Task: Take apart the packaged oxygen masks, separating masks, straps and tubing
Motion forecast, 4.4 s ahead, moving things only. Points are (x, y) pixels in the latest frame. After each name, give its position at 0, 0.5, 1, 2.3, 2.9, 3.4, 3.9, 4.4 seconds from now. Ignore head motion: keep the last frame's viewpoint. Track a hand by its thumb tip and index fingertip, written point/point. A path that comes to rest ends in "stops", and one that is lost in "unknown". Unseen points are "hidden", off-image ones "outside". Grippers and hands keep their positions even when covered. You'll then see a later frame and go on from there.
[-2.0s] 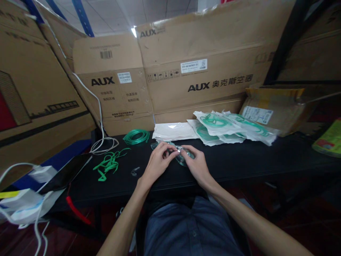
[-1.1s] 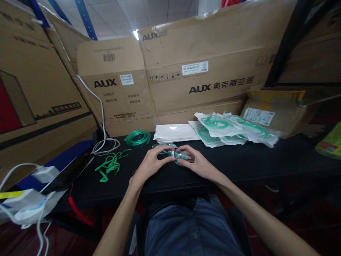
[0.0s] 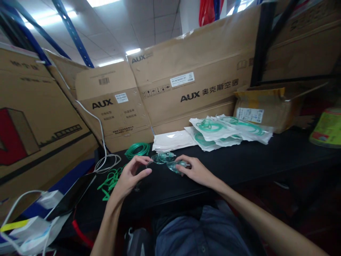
clear green oxygen mask: (177, 166) (177, 167) (177, 167) (179, 160) (166, 153) stops
small metal nose clip: (150, 163) (139, 184) (139, 186) hidden hidden hidden hidden hidden
left hand: (151, 170)/(147, 167) (142, 188)/(142, 171) (132, 189)/(135, 178) (148, 169)/(148, 164) (164, 155)/(165, 152) (161, 156)/(162, 152) (161, 156)/(163, 152) (157, 152)/(162, 151)
right hand: (176, 166)/(174, 165) (176, 167)/(174, 165) (176, 168)/(174, 166) (178, 163)/(177, 158) (172, 152)/(167, 145) (170, 156)/(163, 150) (169, 155)/(163, 151) (186, 135)/(183, 136)

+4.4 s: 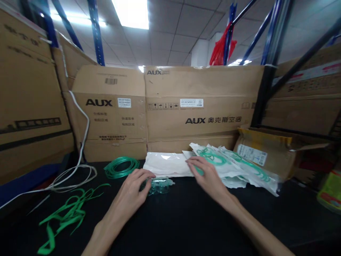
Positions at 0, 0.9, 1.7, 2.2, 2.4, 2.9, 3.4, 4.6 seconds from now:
white and clear packaging pouch: (253, 171) (247, 150) (162, 145) (157, 142) (159, 142) (164, 144) (163, 147) (159, 144)
coiled green tubing: (255, 171) hidden (167, 145) (167, 143) (169, 144) (176, 147) (179, 150) (201, 142)
clear green oxygen mask: hidden hidden (149, 139) (144, 139) (147, 138) (155, 140) (159, 146) (180, 146)
green elastic strap: hidden hidden hidden (145, 138) (148, 138) (155, 140) (158, 146) (178, 146)
left hand: (150, 179)/(156, 178) (160, 180)/(167, 179) (168, 151)/(169, 150) (157, 155)/(154, 156) (157, 156)/(158, 154) (160, 157)/(159, 156) (154, 151)/(157, 148) (145, 152)/(147, 148)
right hand: (191, 164)/(186, 163) (246, 133)/(245, 134) (168, 157)/(161, 153) (185, 144)/(185, 146) (179, 147)/(180, 152) (179, 148)/(177, 149) (184, 146)/(182, 149) (216, 129)/(213, 137)

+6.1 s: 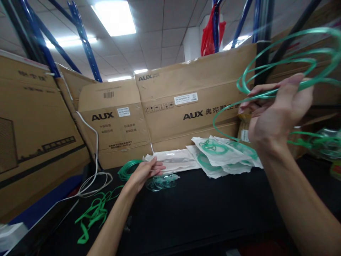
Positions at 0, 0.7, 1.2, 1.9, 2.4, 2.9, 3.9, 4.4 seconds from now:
white and clear packaging pouch: (169, 158) (173, 158) (172, 159) (177, 158) (178, 159) (173, 160) stops
coiled green tubing: (288, 68) (266, 81) (246, 91) (221, 105) (198, 128) (169, 167) (199, 205) (201, 211)
clear green oxygen mask: (327, 144) (309, 143) (276, 147) (237, 152) (214, 160) (169, 178) (171, 204) (174, 204)
green elastic strap: (309, 140) (317, 167) (279, 156) (237, 144) (214, 155) (160, 190) (174, 209) (181, 207)
left hand: (158, 157)/(161, 166) (179, 166)/(179, 160) (185, 164)/(184, 161) (169, 162)/(172, 155) (166, 172)/(168, 166) (154, 142)/(161, 142) (165, 212)/(168, 208) (172, 208)/(173, 193)
right hand: (302, 75)/(287, 85) (273, 82)/(266, 94) (253, 91)/(249, 100) (225, 102)/(228, 113) (207, 120)/(210, 134) (179, 155)/(185, 169) (202, 186)/(198, 181) (184, 192)/(176, 192)

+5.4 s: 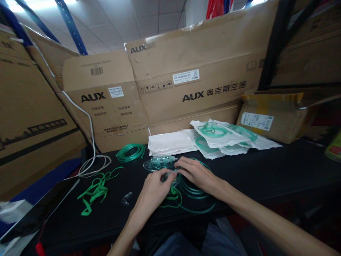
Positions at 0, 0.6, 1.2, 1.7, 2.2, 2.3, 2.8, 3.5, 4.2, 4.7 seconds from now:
coiled green tubing: (196, 183) (195, 184) (193, 182) (193, 183) (191, 182) (191, 183) (189, 182) (202, 177) (202, 176) (196, 177)
clear green oxygen mask: (169, 178) (168, 179) (166, 179) (165, 179) (159, 178) (158, 176) (154, 182) (164, 187) stops
green elastic strap: (173, 198) (171, 201) (168, 202) (166, 201) (165, 194) (165, 193) (160, 197) (165, 201) (153, 195) (153, 195)
left hand: (174, 172)/(177, 176) (172, 175)/(173, 177) (169, 176)/(171, 176) (170, 177)/(171, 177) (161, 168)/(161, 168) (159, 166)/(160, 168) (155, 170)/(156, 172) (167, 172)/(169, 171) (183, 179)/(188, 182) (204, 188)/(204, 189)
right hand: (177, 170)/(174, 171) (182, 170)/(175, 174) (179, 169)/(175, 175) (179, 170)/(174, 176) (176, 174)/(175, 174) (176, 177)/(174, 175) (191, 219)/(189, 195) (213, 194)/(205, 187) (209, 195)/(203, 199) (205, 194)/(201, 192)

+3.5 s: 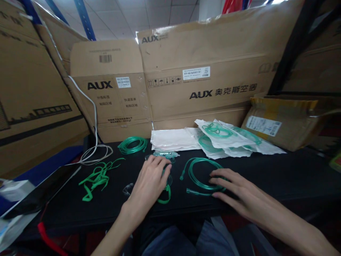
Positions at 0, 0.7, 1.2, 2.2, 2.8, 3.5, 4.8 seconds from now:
coiled green tubing: (206, 175) (206, 174) (199, 174) (202, 184) (205, 187) (136, 132) (131, 144)
green elastic strap: (166, 195) (154, 188) (154, 188) (154, 188) (154, 188) (154, 188) (167, 191)
left hand: (171, 167)/(172, 166) (185, 175)/(190, 178) (206, 186)/(206, 186) (186, 204)/(207, 201) (202, 203)/(209, 192) (126, 128)/(126, 131) (169, 177)/(167, 169)
right hand: (215, 193)/(208, 185) (211, 193)/(204, 196) (207, 192)/(203, 189) (220, 213)/(209, 200) (230, 203)/(216, 193) (208, 160)/(202, 148) (169, 177)/(170, 173)

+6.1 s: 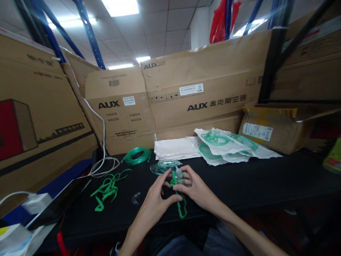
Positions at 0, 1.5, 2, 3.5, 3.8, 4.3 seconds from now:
clear green oxygen mask: (177, 177) (179, 182) (179, 180) (182, 184) (182, 184) (186, 180)
green elastic strap: (180, 198) (175, 190) (175, 189) (175, 187) (175, 187) (172, 193)
left hand: (180, 194)/(173, 169) (173, 186)/(175, 180) (173, 186)/(172, 192) (179, 194)/(178, 201) (179, 196)/(176, 208) (175, 186)/(173, 185)
right hand: (173, 188)/(179, 175) (179, 190)/(176, 178) (179, 187)/(179, 178) (182, 191)/(173, 174) (182, 192)/(174, 174) (182, 188)/(176, 172)

